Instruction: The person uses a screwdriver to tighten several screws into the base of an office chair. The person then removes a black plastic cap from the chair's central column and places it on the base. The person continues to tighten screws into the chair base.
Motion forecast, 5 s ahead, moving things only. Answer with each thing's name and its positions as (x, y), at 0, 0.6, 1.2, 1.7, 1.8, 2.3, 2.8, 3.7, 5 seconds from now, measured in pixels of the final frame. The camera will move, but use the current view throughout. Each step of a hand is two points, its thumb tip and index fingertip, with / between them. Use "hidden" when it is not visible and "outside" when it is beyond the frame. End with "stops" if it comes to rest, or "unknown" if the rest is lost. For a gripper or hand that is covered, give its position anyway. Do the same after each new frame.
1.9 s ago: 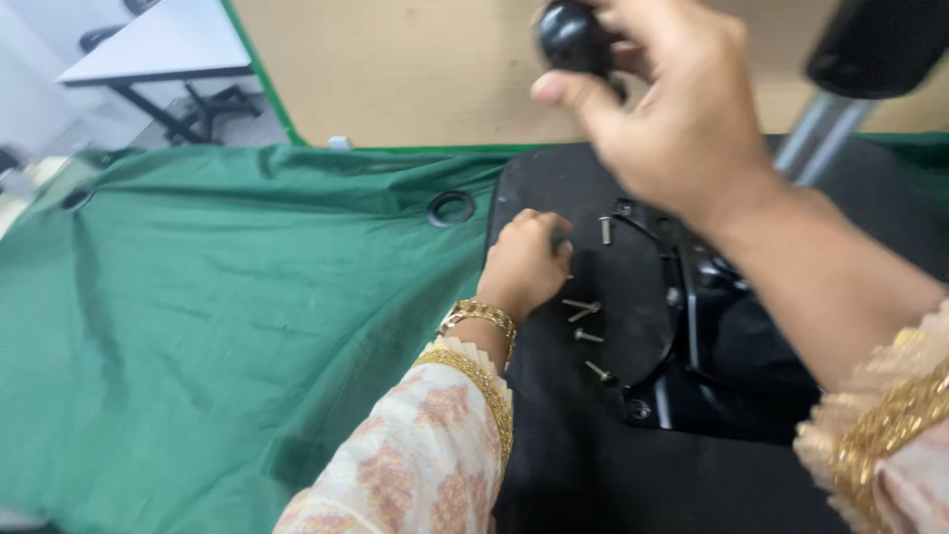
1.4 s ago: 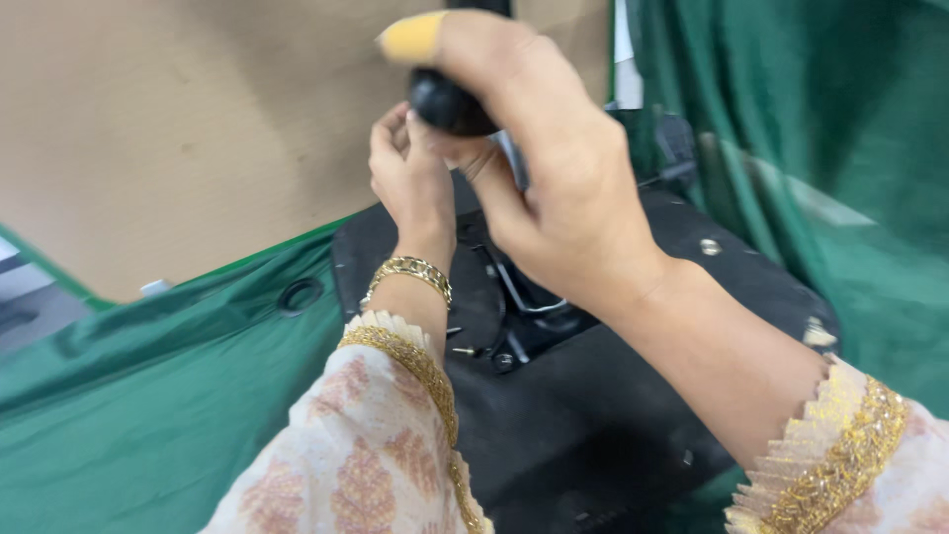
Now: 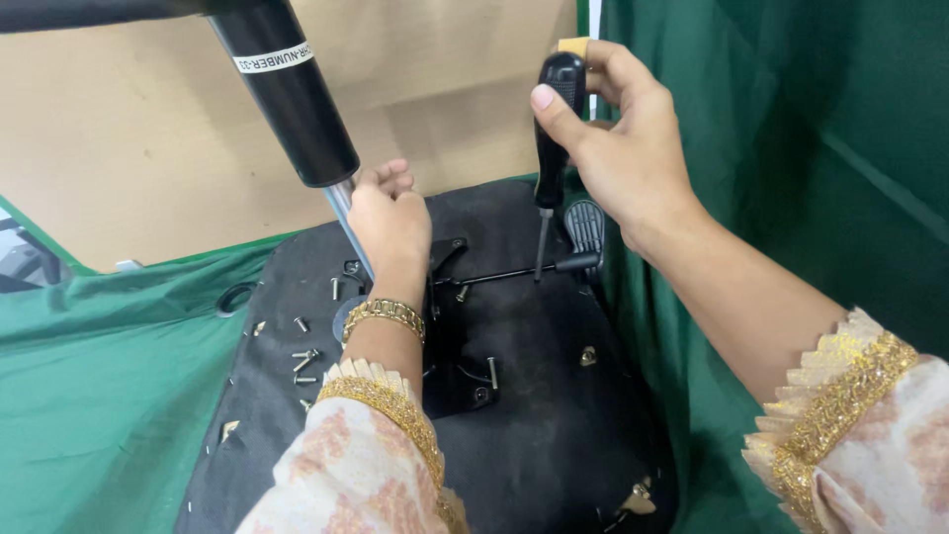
black-handled screwdriver: (552, 166) (530, 136) (650, 275) (551, 302) (536, 306) (571, 397) (571, 397) (543, 320) (50, 275)
silver screw: (304, 353) (304, 353) (304, 353) (304, 353) (304, 353) (304, 353) (298, 346) (237, 322) (266, 315)
left hand: (407, 190)/(408, 161) (498, 221)/(496, 221) (514, 279)/(501, 254) (517, 343)/(533, 330) (493, 346)/(507, 325) (266, 330)/(267, 317) (309, 344)/(307, 334) (248, 320)/(245, 307) (272, 318)/(271, 310)
right hand: (540, 98)/(558, 55) (531, 84)/(566, 51) (587, 186)/(600, 161) (522, 360)/(516, 318) (498, 362)/(499, 323) (438, 353)/(453, 310) (446, 390)/(439, 340) (536, 335)/(563, 295) (132, 207)/(156, 180)

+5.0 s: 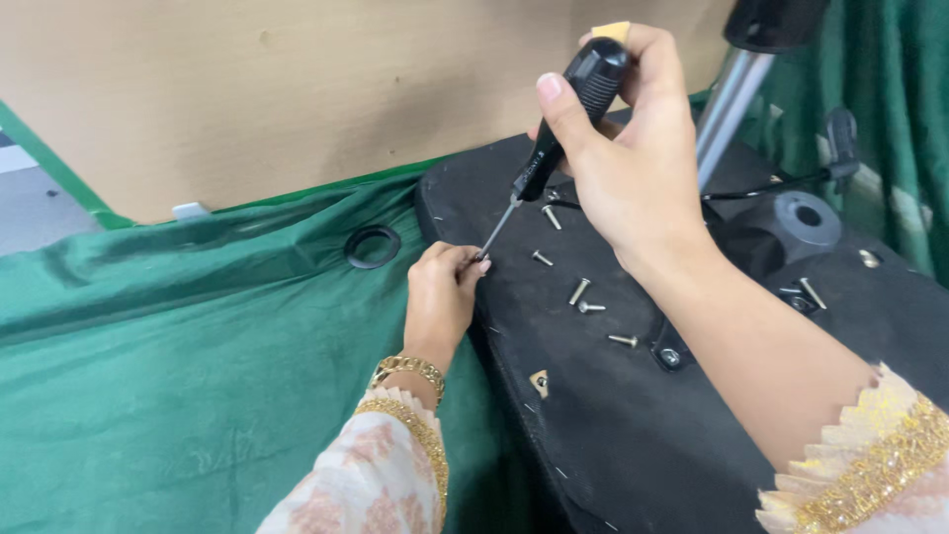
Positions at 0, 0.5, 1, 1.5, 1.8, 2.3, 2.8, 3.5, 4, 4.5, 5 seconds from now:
black-handled screwdriver: (544, 156) (435, 167) (475, 142) (454, 153) (460, 151) (445, 142) (442, 153) (444, 152) (477, 145) (471, 151) (455, 163)
right hand: (544, 77)/(587, 38) (443, 84)/(473, 69) (522, 77)/(535, 59) (471, 87)/(492, 73) (466, 83)/(492, 68) (441, 101)/(437, 60) (444, 119)/(456, 83) (464, 78)/(450, 61) (485, 71)/(502, 89) (484, 85)/(491, 77) (464, 114)/(466, 91)

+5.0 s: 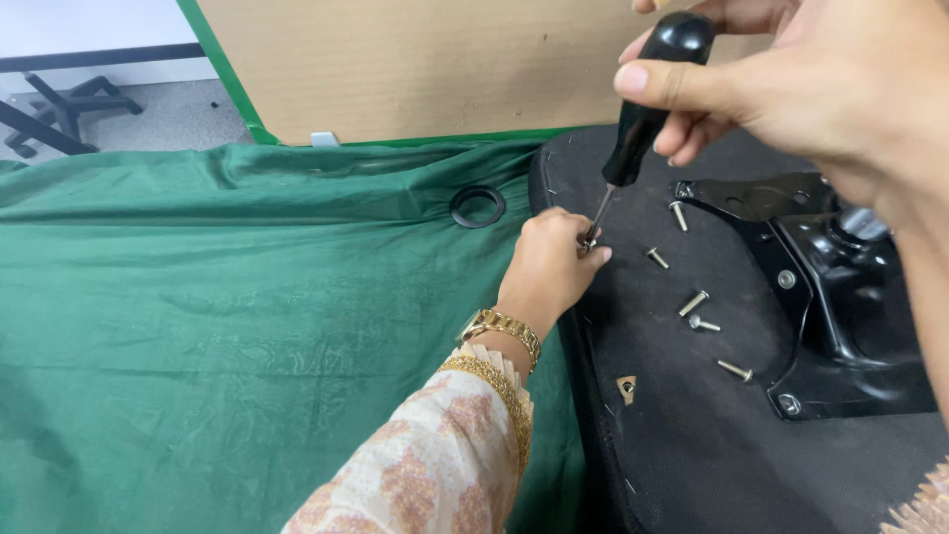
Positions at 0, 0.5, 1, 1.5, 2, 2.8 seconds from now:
black-handled screwdriver: (635, 136) (649, 128) (654, 114) (683, 112) (656, 131) (628, 122)
right hand: (639, 79)/(642, 51) (651, 73)/(667, 51) (660, 49)/outside (677, 54)/outside (641, 61)/outside (637, 56)/(646, 1)

